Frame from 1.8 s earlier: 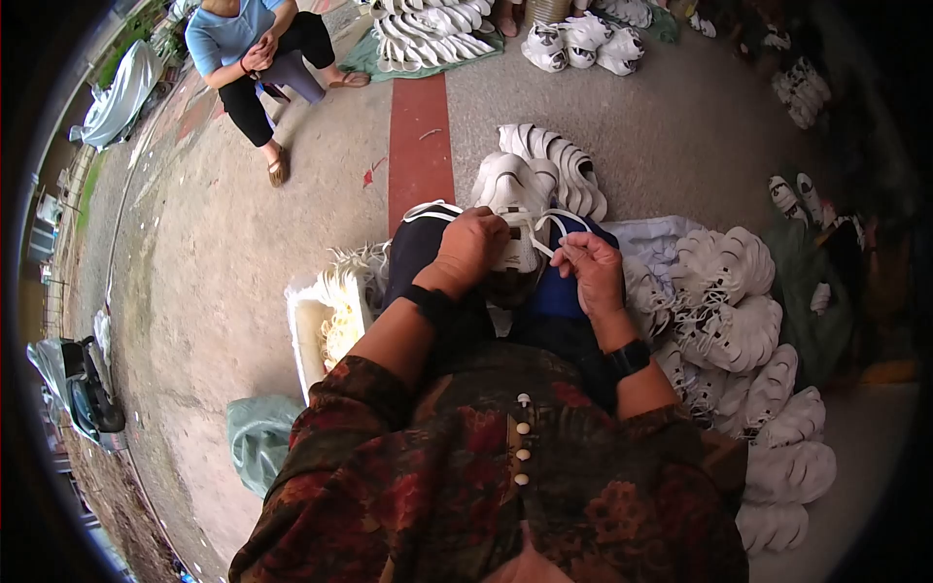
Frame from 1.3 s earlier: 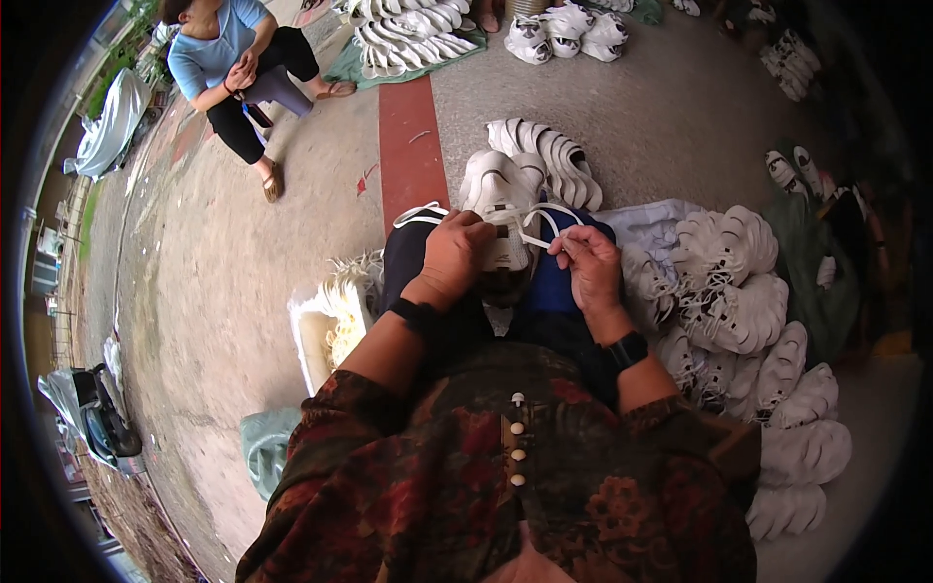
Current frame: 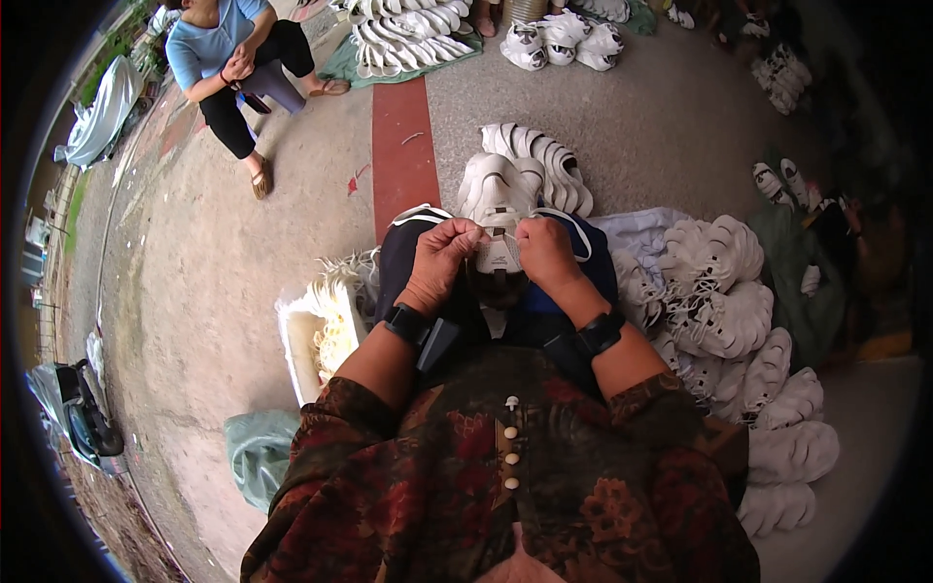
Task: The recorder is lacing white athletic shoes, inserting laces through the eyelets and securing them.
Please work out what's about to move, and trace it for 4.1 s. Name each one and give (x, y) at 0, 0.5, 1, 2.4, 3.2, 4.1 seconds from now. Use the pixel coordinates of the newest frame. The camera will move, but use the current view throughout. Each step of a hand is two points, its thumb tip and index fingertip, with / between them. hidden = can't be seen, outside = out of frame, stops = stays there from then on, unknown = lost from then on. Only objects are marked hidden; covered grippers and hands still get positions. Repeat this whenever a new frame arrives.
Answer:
left hand: (479, 234)/(485, 238) (478, 216)/(485, 223) (473, 201)/(477, 201) (465, 234)/(460, 233) (340, 258)/(331, 248) (478, 224)/(473, 232)
right hand: (521, 237)/(521, 239) (523, 238)/(521, 236) (517, 236)/(515, 237) (516, 218)/(531, 222) (649, 253)/(652, 257) (524, 221)/(525, 227)

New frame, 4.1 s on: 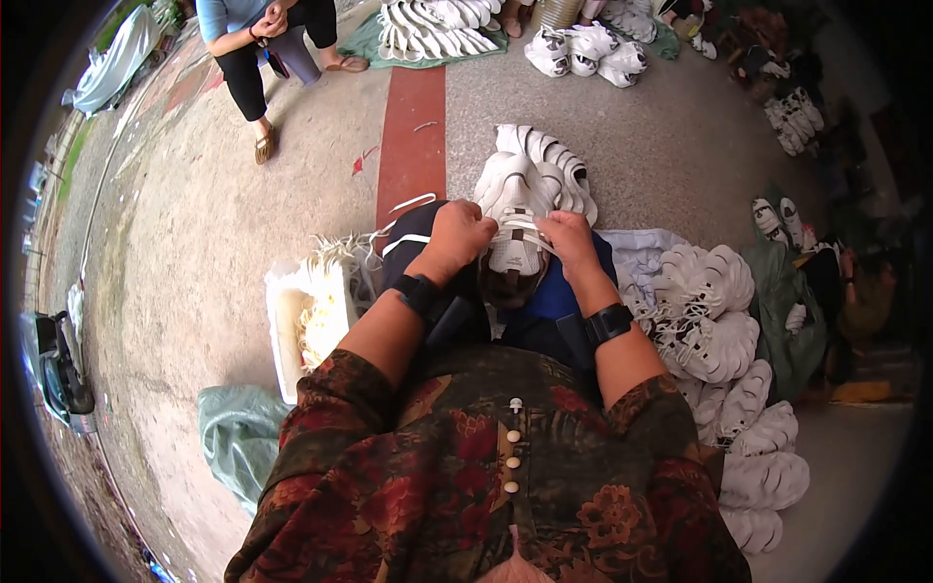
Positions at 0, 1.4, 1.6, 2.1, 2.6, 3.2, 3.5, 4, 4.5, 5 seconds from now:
left hand: (491, 221)/(484, 228) (494, 247)/(493, 203) (499, 244)/(495, 205) (495, 247)/(493, 239) (402, 245)/(404, 241) (321, 297)/(318, 301) (438, 252)/(431, 264) (498, 238)/(494, 241) (486, 229)/(485, 233) (487, 232)/(486, 234)
right hand: (536, 225)/(535, 231) (572, 246)/(569, 227) (573, 248)/(563, 235) (554, 251)/(554, 252) (618, 264)/(618, 262) (653, 313)/(654, 322) (600, 266)/(605, 281) (547, 251)/(552, 253) (545, 235)/(547, 241) (552, 234)/(552, 239)

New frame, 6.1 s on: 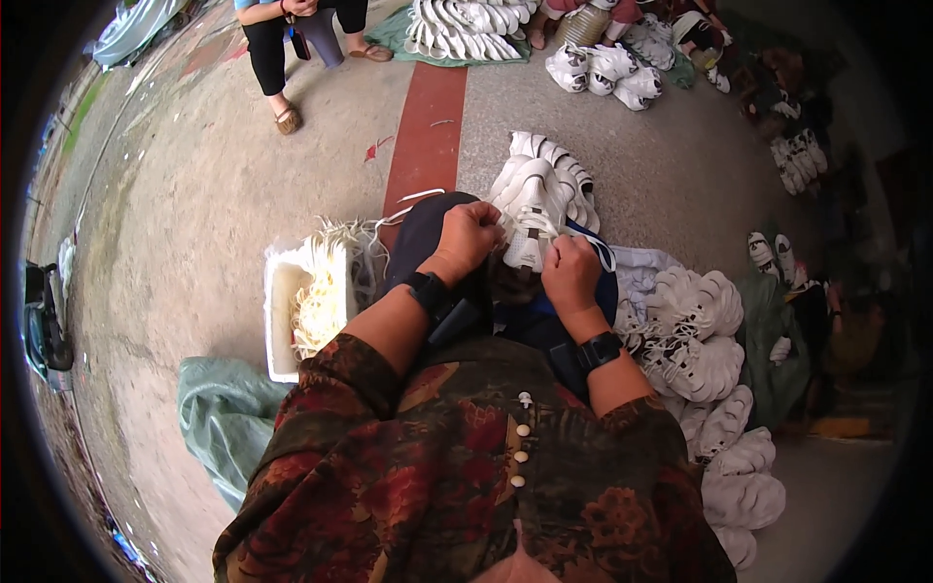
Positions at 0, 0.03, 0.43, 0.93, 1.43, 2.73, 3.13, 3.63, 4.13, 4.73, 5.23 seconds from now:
white athletic shoe: (529, 220) (528, 221) (529, 215) (530, 212) (528, 209) (550, 221) (542, 216) (539, 212) (533, 222) stops
white shoelace: (534, 224) (532, 225) (535, 221) (529, 217) (522, 216) (554, 231) (550, 227) (559, 235) (523, 243) stops
left hand: (499, 230)/(499, 226) (500, 229)/(500, 226) (500, 231)/(497, 224) (500, 238)/(498, 233) (489, 234)/(495, 228) (530, 249)/(533, 246) (528, 249)/(532, 245) (531, 258)/(530, 253) (364, 257)/(364, 248) (475, 228)/(485, 222) (479, 228)/(485, 222)
right hand: (551, 246)/(555, 249) (549, 244)/(552, 247) (518, 248)/(517, 240) (517, 239)/(514, 230) (512, 240)/(517, 236) (607, 243)/(598, 251) (603, 244)/(593, 249) (610, 255)/(608, 262) (625, 288)/(630, 286) (571, 208)/(558, 170) (573, 188)/(562, 158)

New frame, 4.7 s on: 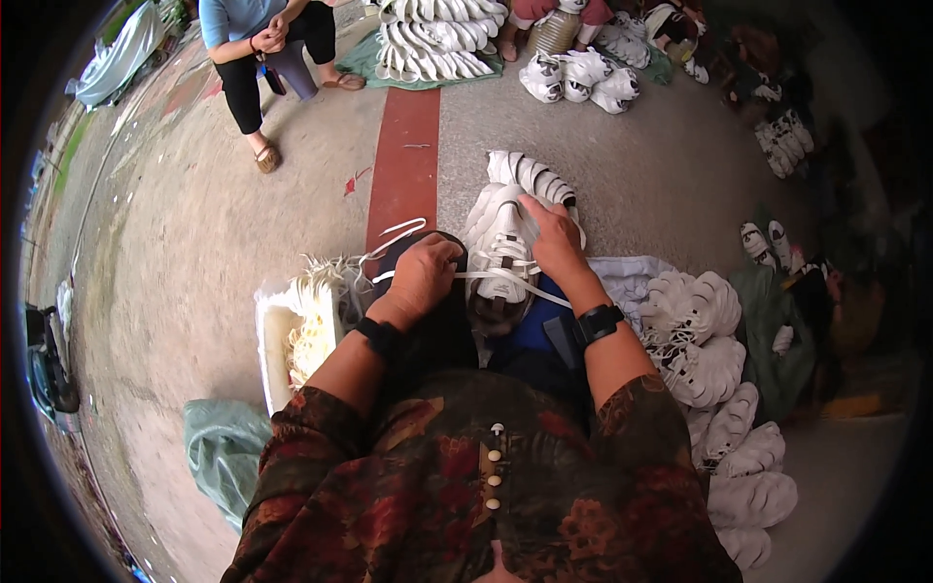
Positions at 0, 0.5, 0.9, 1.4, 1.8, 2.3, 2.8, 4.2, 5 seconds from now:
left hand: (449, 265)/(458, 257) (452, 264)/(458, 257) (456, 263)/(461, 260) (468, 261)/(466, 251) (482, 259)/(479, 260) (483, 271)/(467, 269) (485, 277)/(468, 274) (474, 254)/(475, 246) (481, 271)/(472, 266)
right hand: (546, 231)/(530, 194) (544, 213)/(530, 182) (485, 463)/(488, 460) (557, 262)/(561, 256) (539, 258)/(539, 263) (542, 258)/(539, 272) (534, 252)/(536, 255) (543, 258)/(543, 276) (528, 283)/(538, 300)

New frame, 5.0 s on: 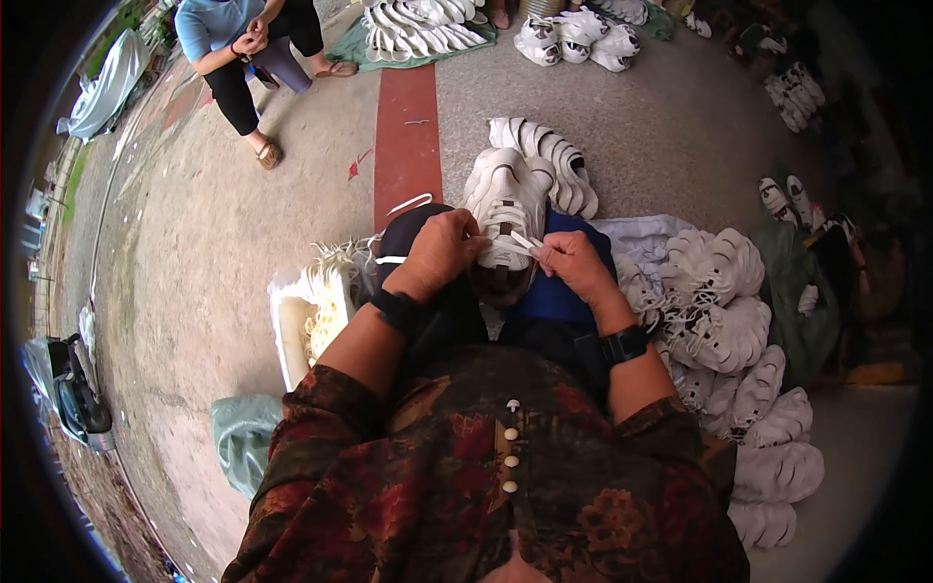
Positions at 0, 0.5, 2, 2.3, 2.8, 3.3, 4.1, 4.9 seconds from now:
white shoelace: (510, 239) (511, 236) (510, 237) (510, 237) (514, 238) (504, 236) (508, 227) (511, 203)
left hand: (483, 241)/(474, 236) (482, 248)/(477, 247) (483, 230)/(472, 234) (476, 230)/(469, 224) (480, 225)/(479, 219) (380, 216)/(380, 207) (480, 230)/(478, 211) (494, 203)/(498, 195)
right hand: (533, 249)/(545, 267) (554, 212)/(562, 226) (549, 222)/(556, 244) (549, 227)/(555, 248) (558, 221)/(560, 231) (616, 249)/(619, 252) (536, 243)/(541, 226) (530, 209)/(534, 209)

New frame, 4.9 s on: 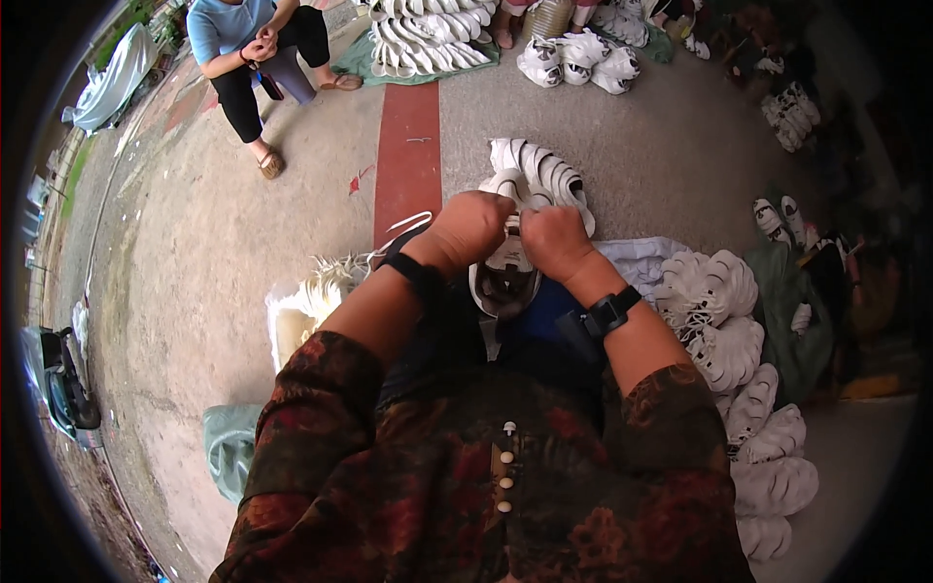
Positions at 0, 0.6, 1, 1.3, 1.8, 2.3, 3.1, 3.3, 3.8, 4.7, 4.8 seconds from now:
white shoelace: (512, 224) (509, 239) (510, 241) (509, 245) (501, 247) (511, 244) (500, 241) (493, 240) stops
left hand: (496, 225)/(499, 217) (469, 217)/(466, 212) (460, 199)/(464, 190) (451, 212)/(440, 181) (453, 265)/(451, 241) (487, 261)/(485, 256) (352, 271)/(352, 270) (363, 280)/(361, 280) (376, 270)/(375, 283) (448, 269)/(447, 276) (463, 271)/(463, 275)
right hand: (530, 231)/(534, 231) (554, 232)/(555, 230) (582, 210)/(585, 205) (575, 219)/(587, 214) (564, 264)/(569, 263) (581, 267)/(587, 268) (606, 284)/(612, 288) (547, 266)/(556, 270) (535, 245)/(545, 253) (530, 242)/(537, 245) (528, 244)/(533, 242)

